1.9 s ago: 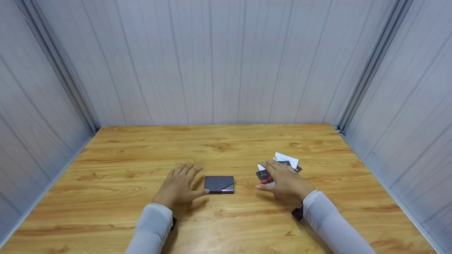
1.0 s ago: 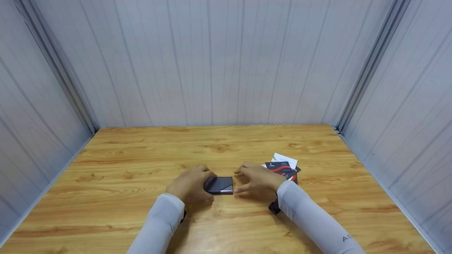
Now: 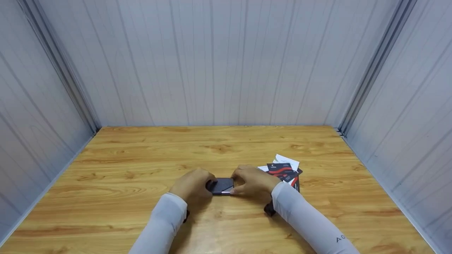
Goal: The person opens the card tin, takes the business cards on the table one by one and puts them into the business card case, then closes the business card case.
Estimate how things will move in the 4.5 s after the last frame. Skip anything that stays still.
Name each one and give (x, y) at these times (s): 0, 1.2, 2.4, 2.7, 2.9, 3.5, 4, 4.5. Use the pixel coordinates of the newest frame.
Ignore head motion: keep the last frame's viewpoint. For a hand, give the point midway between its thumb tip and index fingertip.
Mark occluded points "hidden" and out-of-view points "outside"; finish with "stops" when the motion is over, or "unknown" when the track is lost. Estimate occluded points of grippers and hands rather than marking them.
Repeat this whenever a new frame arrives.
left hand: (208, 190) (211, 186) (206, 167) (205, 164) (205, 164) (211, 174) (210, 176) unknown

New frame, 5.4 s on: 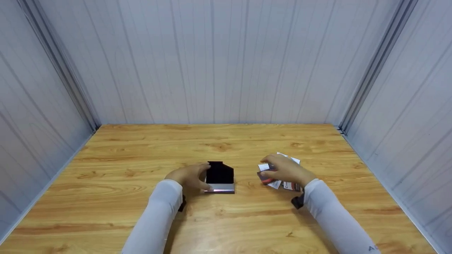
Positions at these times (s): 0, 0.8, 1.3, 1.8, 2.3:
right hand: (259, 167) (282, 163) stops

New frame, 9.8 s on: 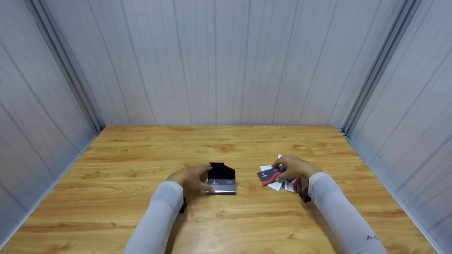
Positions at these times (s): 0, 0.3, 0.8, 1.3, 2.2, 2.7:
black business card with red wave: (270, 176) (270, 176) (272, 175) (273, 174) (261, 170) (251, 168)
right hand: (272, 172) (272, 173) (273, 170) (274, 165) (265, 162) (255, 161)

